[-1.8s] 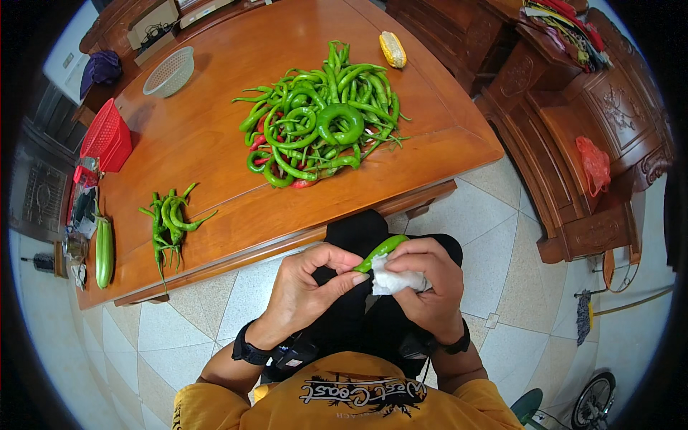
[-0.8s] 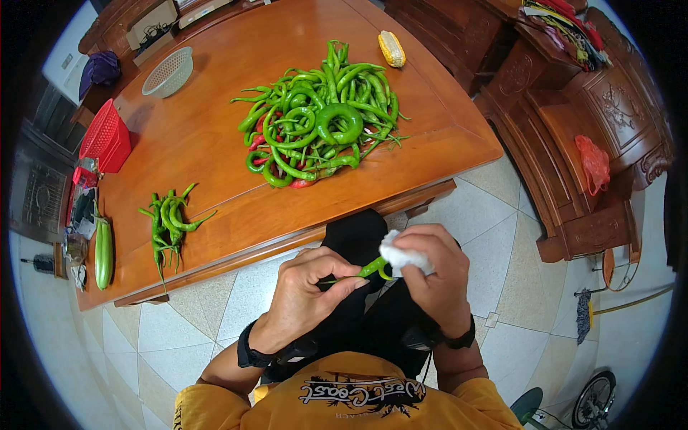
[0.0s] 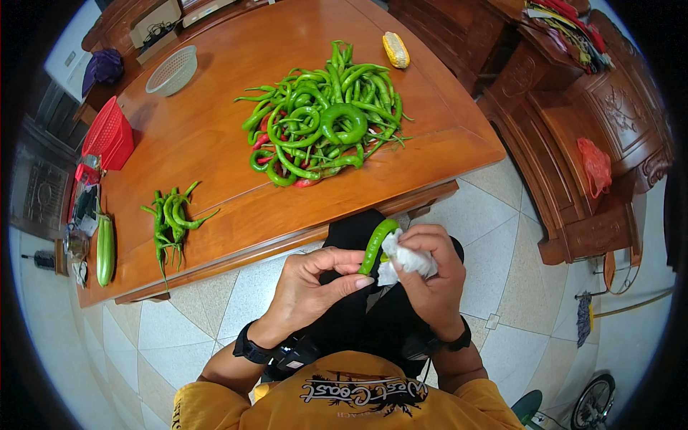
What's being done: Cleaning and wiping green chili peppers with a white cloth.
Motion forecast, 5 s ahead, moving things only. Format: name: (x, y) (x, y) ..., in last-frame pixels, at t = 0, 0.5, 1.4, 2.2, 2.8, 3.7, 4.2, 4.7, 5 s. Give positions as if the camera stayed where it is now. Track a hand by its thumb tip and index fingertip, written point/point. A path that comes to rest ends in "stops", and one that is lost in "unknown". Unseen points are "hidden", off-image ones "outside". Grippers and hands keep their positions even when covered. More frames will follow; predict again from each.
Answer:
white cloth: (406, 259) (386, 276) (392, 264) (386, 259) (387, 261) (412, 255) (422, 247) (410, 242) (373, 234)
thin curled green chili: (378, 239) (383, 236) (215, 197) (159, 220) stops
thick ring-shaped green chili: (343, 124) (343, 124) (343, 124) (343, 124) (343, 124) (343, 124) (323, 119) (302, 171) (348, 231)
left hand: (366, 283)/(368, 255) (353, 268)/(363, 254) (205, 232)/(209, 221) (157, 241)/(151, 240) (216, 219)/(210, 212) (327, 133)/(314, 107) (311, 139)/(302, 129) (283, 182)/(290, 174) (344, 247)/(347, 223)
right hand: (399, 261)/(405, 244) (382, 276)/(380, 260) (391, 266)/(387, 256) (389, 263)/(383, 252) (388, 263)/(384, 251) (405, 256)/(412, 245) (419, 249)/(423, 234) (412, 244)/(408, 222) (391, 249)/(377, 221)

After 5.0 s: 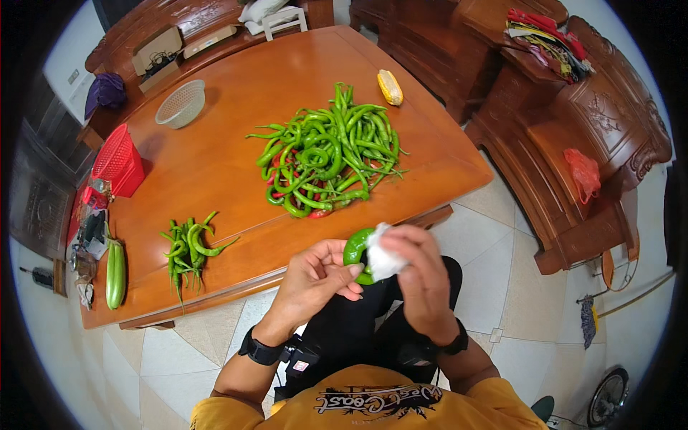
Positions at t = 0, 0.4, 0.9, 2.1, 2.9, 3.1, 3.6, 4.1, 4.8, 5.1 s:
white cloth: (384, 254) (403, 249) (399, 283) (400, 284) (396, 275) (382, 295) (397, 276) (387, 292) (386, 298) (393, 283)
thick ring-shaped green chili: (360, 254) (377, 274) (377, 263) (371, 258) (363, 292) (359, 286) (363, 301) (361, 297) stops
left hand: (358, 268)/(359, 248) (375, 290)/(374, 270) (372, 287)/(369, 266) (358, 277)/(360, 251) (367, 296)/(377, 277) (365, 296)/(375, 276) (375, 308)/(383, 292) (368, 308)/(378, 289) (364, 304)/(377, 282) (365, 305)/(375, 293)
right hand: (399, 266)/(387, 243) (404, 261)/(402, 251) (391, 282)/(391, 274) (395, 293)/(403, 281) (389, 285)/(396, 275) (380, 308)/(386, 298) (392, 283)/(401, 269) (381, 302)/(388, 291) (383, 306)/(386, 297) (387, 292)/(393, 282)

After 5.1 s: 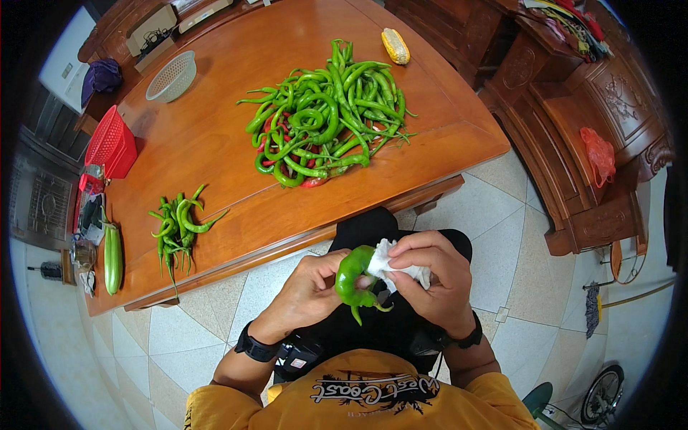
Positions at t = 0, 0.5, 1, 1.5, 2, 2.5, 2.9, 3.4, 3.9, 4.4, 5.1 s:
white cloth: (394, 264) (390, 277) (395, 267) (398, 274) (410, 260) (401, 274) (406, 253) (397, 264) (401, 252) (397, 263) (399, 255)
thick ring-shaped green chili: (356, 277) (367, 295) (356, 278) (356, 269) (348, 281) (374, 285) (379, 273) (371, 268) (371, 254) (372, 245) (373, 248)
left hand: (363, 286)/(374, 274) (367, 289)/(386, 260) (365, 283)/(375, 260) (360, 274)/(367, 248) (362, 281)/(374, 253) (367, 288)/(381, 261) (367, 287)/(366, 268) (375, 284)/(375, 268) (370, 276)/(369, 259) (359, 265)/(364, 252) (364, 268)/(368, 254)
right hand: (388, 274)/(394, 264) (388, 290)/(397, 279) (390, 270)/(394, 260) (393, 282)/(400, 272) (405, 262)/(412, 254) (391, 286)/(399, 280) (400, 263)/(404, 254) (390, 272)/(394, 262) (395, 256)/(400, 245) (386, 268)/(388, 257) (392, 263)/(391, 259)

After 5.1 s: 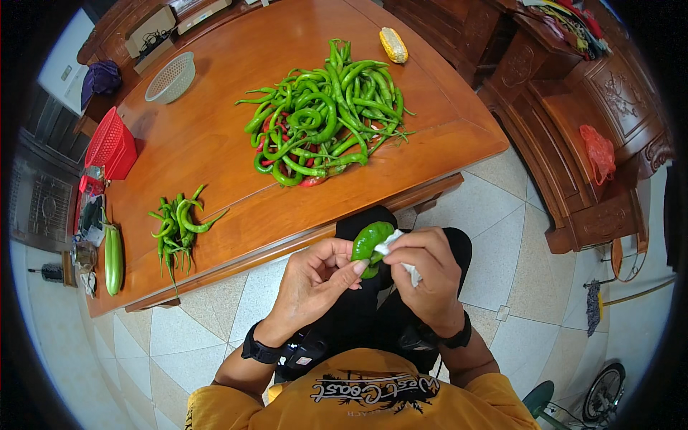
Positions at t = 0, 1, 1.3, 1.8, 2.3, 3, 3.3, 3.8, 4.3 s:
white cloth: (397, 254) (393, 267) (412, 261) (405, 284) (414, 277) (427, 251) (403, 263) (419, 265) (415, 286)
thick ring-shaped green chili: (371, 246) (364, 236) (366, 238) (366, 251) (373, 263) (381, 268) (372, 269) (377, 266) (373, 263)
left hand: (362, 266)/(366, 252) (342, 247)/(353, 242) (334, 245)/(353, 244) (345, 259)/(363, 246) (353, 266)/(372, 252) (366, 281)/(376, 260) (368, 284)/(374, 258) (364, 284)/(373, 258) (339, 248)/(346, 224)
right hand: (390, 261)/(389, 257) (386, 277)/(390, 265) (406, 259)/(413, 247) (394, 287)/(396, 275) (402, 277)/(408, 264) (422, 256)/(438, 235) (391, 269)/(396, 250) (401, 270)/(409, 241) (397, 279)/(392, 261)

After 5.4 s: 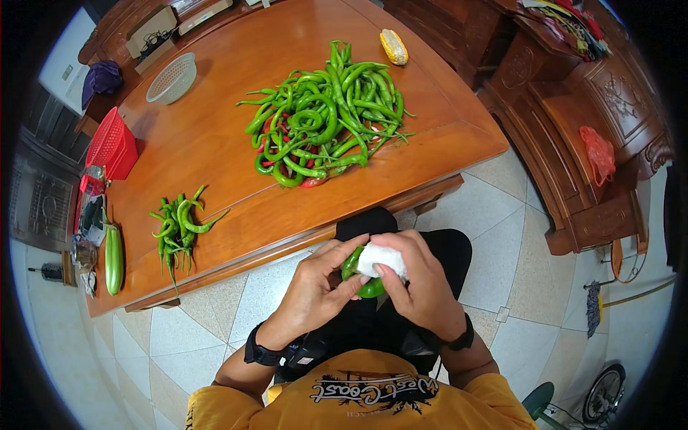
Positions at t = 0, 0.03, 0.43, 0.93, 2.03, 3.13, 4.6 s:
white cloth: (382, 261) (387, 259) (380, 267) (391, 263) (387, 276) (389, 276) (410, 253)
thick ring-shaped green chili: (362, 273) (363, 272) (363, 278) (362, 271) (362, 252) (362, 248) (364, 266)
left hand: (368, 278)/(367, 236) (366, 278)/(366, 236) (364, 281)/(373, 242) (364, 278)/(370, 244) (358, 270)/(360, 232) (355, 271)/(357, 230) (337, 266)/(352, 232)
right hand: (379, 271)/(380, 237) (379, 268)/(381, 237) (379, 276)/(382, 251) (386, 268)/(390, 250) (376, 279)/(375, 263) (381, 278)/(380, 264) (401, 253)/(405, 237)

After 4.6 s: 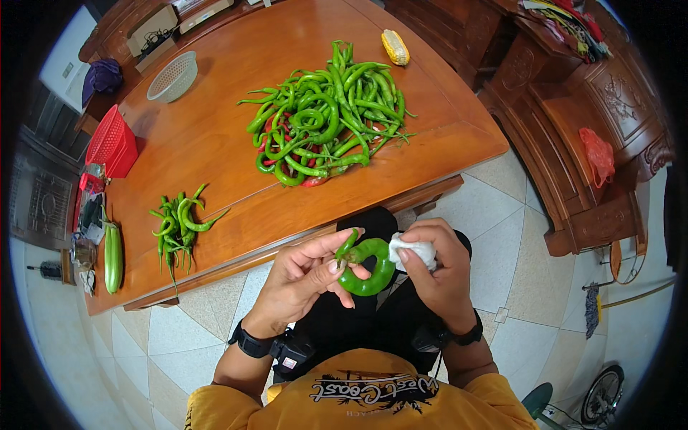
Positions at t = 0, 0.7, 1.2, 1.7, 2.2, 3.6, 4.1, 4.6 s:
white cloth: (412, 253) (407, 264) (403, 270) (406, 264) (393, 271) (398, 278) (394, 265) (386, 270)
thick ring-shaped green chili: (365, 266) (361, 261) (362, 271) (366, 251) (366, 243) (367, 277) (360, 286) (355, 272)
left hand: (339, 265)/(354, 231) (324, 257)/(344, 223) (339, 259)/(357, 235) (361, 272)/(367, 245) (370, 277)/(365, 237) (362, 272)/(372, 246) (363, 287)/(376, 262) (358, 268)/(372, 247)
right hand: (402, 252)/(407, 237) (399, 262)/(401, 247) (392, 270)/(396, 253) (390, 264)/(399, 249) (381, 271)/(382, 255) (392, 285)/(393, 267) (388, 267)/(391, 251) (381, 274)/(381, 259)

